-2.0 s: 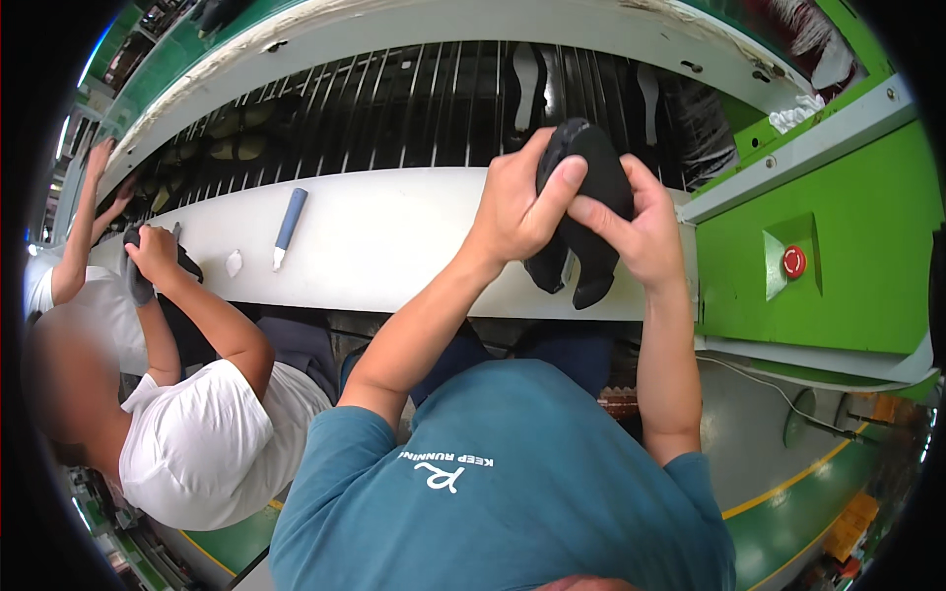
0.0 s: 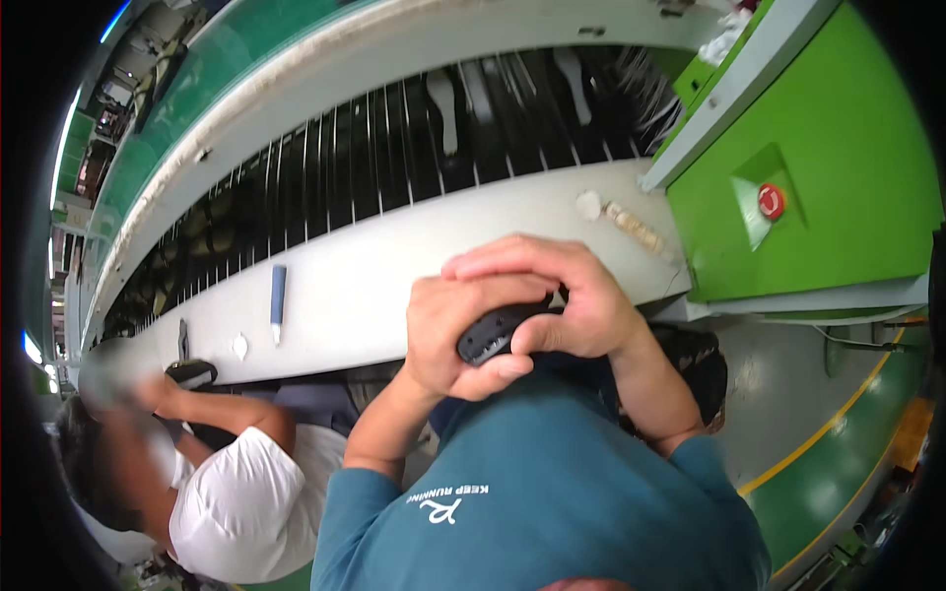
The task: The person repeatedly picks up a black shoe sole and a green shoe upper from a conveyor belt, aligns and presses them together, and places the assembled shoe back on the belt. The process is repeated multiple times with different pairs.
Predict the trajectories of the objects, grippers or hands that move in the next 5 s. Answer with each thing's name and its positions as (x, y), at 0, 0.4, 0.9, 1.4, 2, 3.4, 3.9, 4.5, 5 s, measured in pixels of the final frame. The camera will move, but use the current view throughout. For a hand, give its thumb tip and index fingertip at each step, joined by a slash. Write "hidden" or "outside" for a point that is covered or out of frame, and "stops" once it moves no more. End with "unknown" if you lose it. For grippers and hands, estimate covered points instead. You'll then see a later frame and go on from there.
black shoe sole: (520, 316) (540, 302) (539, 309) (557, 340) (454, 295) (543, 284) (462, 238) (474, 234) (476, 233)
black and green shoe upper: (491, 334) (515, 318) (516, 323) (522, 299) (453, 259) (461, 240) (419, 225) (430, 226) (435, 227)
left hand: (543, 358)/(536, 284) (569, 335)/(566, 281) (564, 365)/(553, 285) (556, 353)/(570, 307) (362, 269)/(386, 245) (501, 223)/(455, 177) (339, 237)/(402, 163) (344, 230)/(416, 160) (404, 205)/(424, 167)
right hand: (522, 364)/(473, 265) (537, 327)/(511, 256) (533, 360)/(513, 255) (553, 367)/(533, 273) (527, 326)/(535, 292) (511, 270)/(534, 263) (443, 259)/(464, 195) (453, 256)/(473, 192) (455, 257)/(475, 193)

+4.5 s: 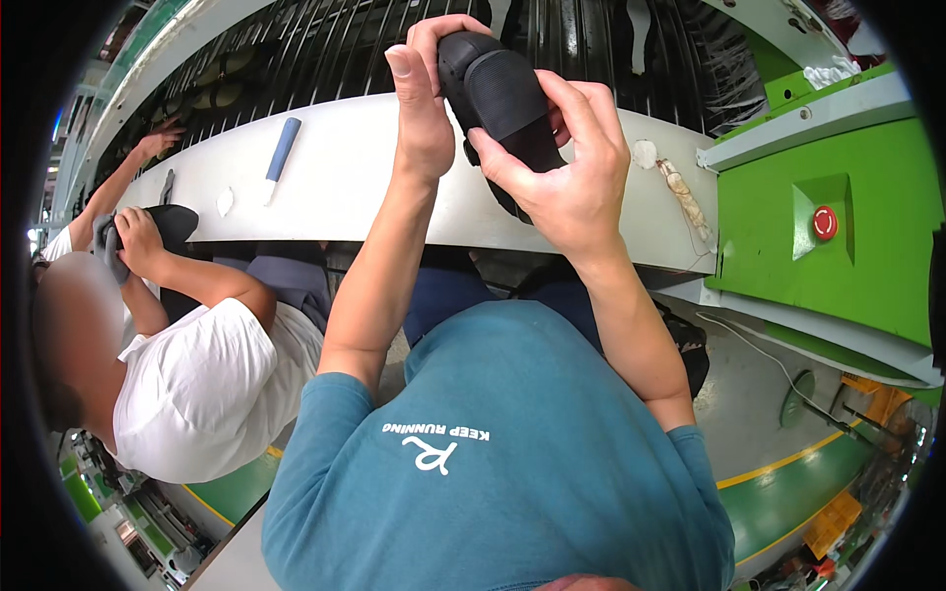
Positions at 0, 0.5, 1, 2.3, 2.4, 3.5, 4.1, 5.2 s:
black shoe sole: (520, 121) (523, 121) (535, 131) (506, 174) (505, 183) (490, 216) (505, 209) (508, 223)
black and green shoe upper: (473, 98) (479, 100) (488, 100) (476, 149) (475, 157) (486, 180) (505, 168) (494, 182)
left hand: (376, 65)/(477, 32) (457, 59)/(485, 39) (522, 90)/(497, 48) (461, 170)/(437, 130) (460, 178)/(437, 141) (450, 203)/(435, 171) (481, 224)/(495, 172) (488, 239)/(488, 201)
right hand: (487, 140)/(535, 77) (489, 143)/(537, 79) (504, 156)/(547, 94) (484, 173)/(501, 155) (483, 183)/(498, 164) (527, 216)/(545, 197) (532, 199)/(557, 184) (520, 201)/(551, 179)

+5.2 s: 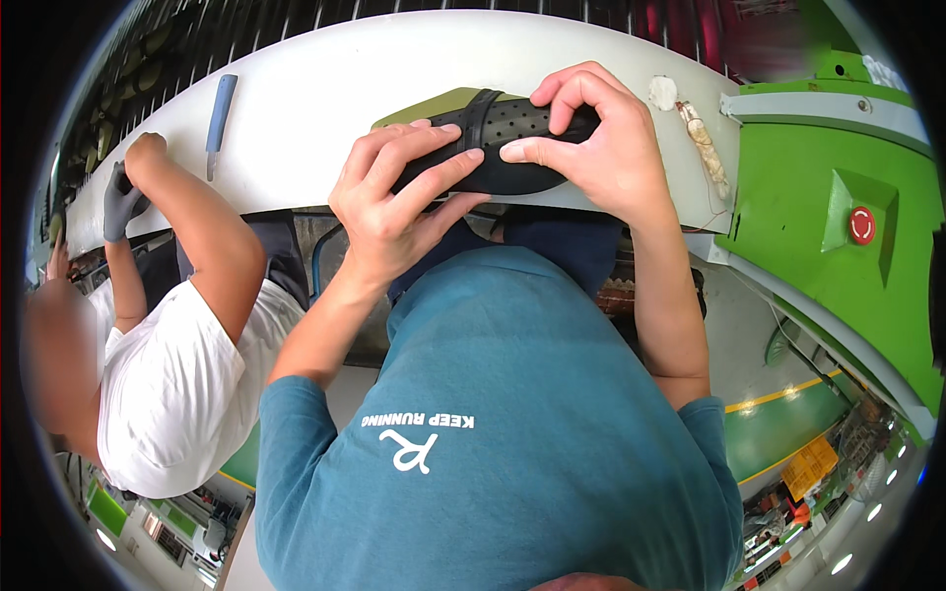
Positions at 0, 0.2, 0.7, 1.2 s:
black shoe sole: (500, 177) (502, 177) (520, 168) (526, 164)
black and green shoe upper: (480, 126) (483, 124) (510, 118) (510, 120)
left hand: (474, 194)/(474, 152) (469, 189)/(471, 149) (474, 151)/(455, 120) (477, 149)/(458, 118)
right hand: (514, 149)/(554, 122) (515, 150)/(554, 118) (543, 140)/(565, 106) (578, 140)/(585, 114)

